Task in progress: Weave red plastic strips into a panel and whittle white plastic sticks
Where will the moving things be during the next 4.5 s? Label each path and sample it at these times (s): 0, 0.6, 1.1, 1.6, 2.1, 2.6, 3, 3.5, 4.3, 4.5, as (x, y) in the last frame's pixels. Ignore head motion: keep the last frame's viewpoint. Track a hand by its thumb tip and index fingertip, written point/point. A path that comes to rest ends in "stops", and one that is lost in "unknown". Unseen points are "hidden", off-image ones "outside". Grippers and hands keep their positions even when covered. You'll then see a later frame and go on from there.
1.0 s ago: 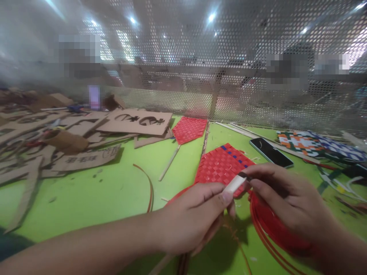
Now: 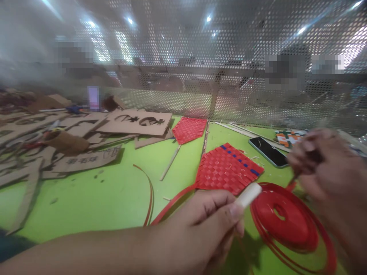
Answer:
flat white stick: (244, 199) (233, 191) (233, 194) (236, 198) (237, 199) (236, 200) (232, 202) stops
slim metal utility knife: (313, 157) (252, 173) (241, 177) stops
left hand: (246, 200)/(238, 224) (235, 197)/(225, 221) (234, 203)/(223, 222) (234, 211)/(224, 225) (230, 217)/(227, 229) (229, 219)/(229, 230) (231, 214)/(227, 226) (231, 221)/(228, 228) stops
right hand: (296, 141)/(297, 149) (247, 178)/(244, 175) (244, 187)/(238, 182) (244, 188)/(242, 192) (244, 190)/(249, 195) (243, 193)/(246, 194) (237, 194)/(237, 199) (235, 205)/(237, 210) (234, 205)/(237, 210) (233, 203)/(236, 207)

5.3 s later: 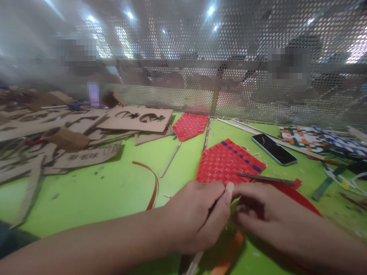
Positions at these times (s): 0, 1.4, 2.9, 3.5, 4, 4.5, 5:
flat white stick: (228, 191) (208, 236) (231, 190) (231, 191) (230, 194) (231, 189) (235, 187)
slim metal utility knife: (267, 179) (263, 180) (246, 183) (246, 184) (246, 188) (246, 182) (247, 178)
left hand: (228, 198)/(219, 214) (238, 189)/(219, 205) (236, 191)/(241, 225) (240, 191)/(238, 228) (239, 195)/(235, 233) (236, 190)/(239, 221) (237, 186)/(237, 208)
right hand: (235, 223)/(229, 215) (255, 180)/(251, 177) (251, 191)/(240, 191) (249, 190)/(240, 195) (248, 195)/(239, 200) (252, 189)/(240, 192) (248, 187)/(239, 195)

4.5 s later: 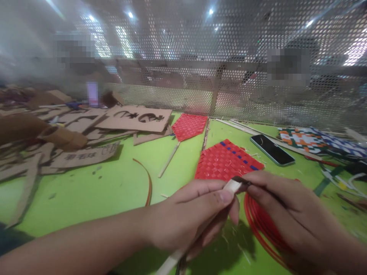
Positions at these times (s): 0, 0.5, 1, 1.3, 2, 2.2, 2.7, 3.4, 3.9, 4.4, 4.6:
flat white stick: (229, 189) (233, 187) (238, 195) (233, 187) (235, 189) (233, 187) (235, 182) (236, 189) stops
slim metal utility knife: (243, 182) (245, 179) (253, 189) (246, 177) (246, 181) (244, 178) (250, 167) (249, 177) (248, 171) (247, 173) (250, 175)
left hand: (234, 190)/(236, 221) (235, 186)/(235, 208) (241, 195)/(238, 222) (238, 187)/(235, 213) (241, 189)/(235, 214) (239, 188)/(238, 214) (235, 185)/(234, 208) (238, 194)/(231, 217) (235, 192)/(233, 216) stops
right hand: (250, 189)/(238, 192) (246, 187)/(236, 196) (254, 193)/(250, 204) (244, 186)/(236, 191) (245, 189)/(246, 208) (246, 189)/(238, 201) (254, 177)/(247, 166) (259, 187)/(248, 176) (253, 184)/(250, 170) (257, 185)/(253, 173) (256, 185)/(254, 172)

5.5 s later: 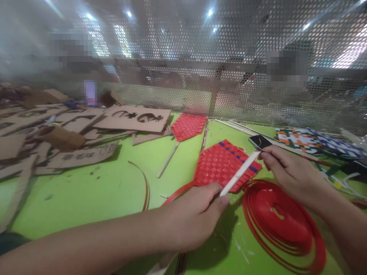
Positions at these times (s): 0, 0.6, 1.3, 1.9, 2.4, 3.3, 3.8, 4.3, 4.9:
flat white stick: (227, 188) (223, 180) (225, 176) (225, 178) (225, 178) (226, 179) (226, 177) (231, 181) (231, 185)
slim metal utility knife: (262, 152) (261, 156) (248, 157) (244, 158) (245, 158) (244, 159) (248, 158) (263, 152) (250, 170)
left hand: (232, 194)/(221, 211) (227, 191)/(226, 195) (219, 191)/(224, 182) (220, 193)/(225, 188) (217, 195)/(224, 187) (216, 197)/(224, 186) (219, 196)/(226, 185) (230, 186)/(226, 204) (233, 187)/(232, 209)
right hand: (261, 156)/(260, 162) (256, 160)/(253, 158) (250, 161)/(243, 160) (245, 162)/(240, 163) (246, 161)/(240, 162) (245, 163)/(239, 164) (250, 163)/(244, 163) (264, 159)/(264, 171) (250, 178)/(245, 184)

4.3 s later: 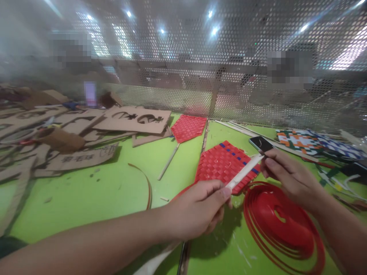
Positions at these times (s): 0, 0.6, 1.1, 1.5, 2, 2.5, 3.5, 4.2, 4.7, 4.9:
slim metal utility knife: (264, 154) (251, 172) (250, 177) (248, 178) (252, 171) (248, 176) (247, 174) (247, 174) (235, 190) (241, 180)
left hand: (231, 189)/(227, 206) (234, 189)/(233, 212) (237, 194)/(227, 215) (234, 194)/(227, 215) (237, 190)/(228, 212) (236, 194)/(225, 215) (235, 192)/(226, 216) (234, 194)/(225, 218) (234, 191)/(227, 216) (235, 193)/(245, 212)
right hand: (264, 161)/(264, 173) (251, 181)/(245, 186) (250, 185)/(248, 194) (249, 185)/(245, 193) (253, 181)/(253, 192) (253, 184)/(249, 192) (249, 182)/(246, 192) (248, 184)/(244, 193) (237, 192)/(237, 205) (239, 188)/(238, 204)

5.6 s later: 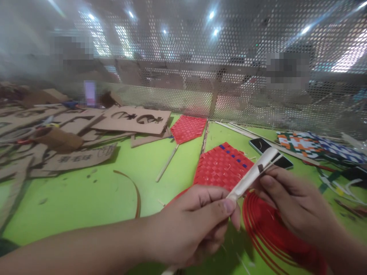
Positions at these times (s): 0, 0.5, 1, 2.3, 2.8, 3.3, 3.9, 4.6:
flat white stick: (235, 193) (234, 193) (238, 193) (201, 251) (187, 257) (191, 256) (190, 249) (183, 219)
slim metal utility knife: (261, 169) (258, 169) (311, 153) (229, 212) stops
left hand: (237, 200)/(237, 223) (236, 198)/(234, 221) (238, 201)/(233, 227) (235, 195)/(228, 217) (233, 191)/(226, 217) (234, 188)/(225, 215) (232, 186)/(219, 210) (213, 157)/(209, 182)
right hand: (258, 181)/(254, 195) (254, 180)/(248, 189) (308, 146)/(300, 158) (229, 189)/(231, 204) (235, 191)/(240, 211) (230, 191)/(230, 203) (232, 198)/(232, 206) (232, 242)/(238, 253)

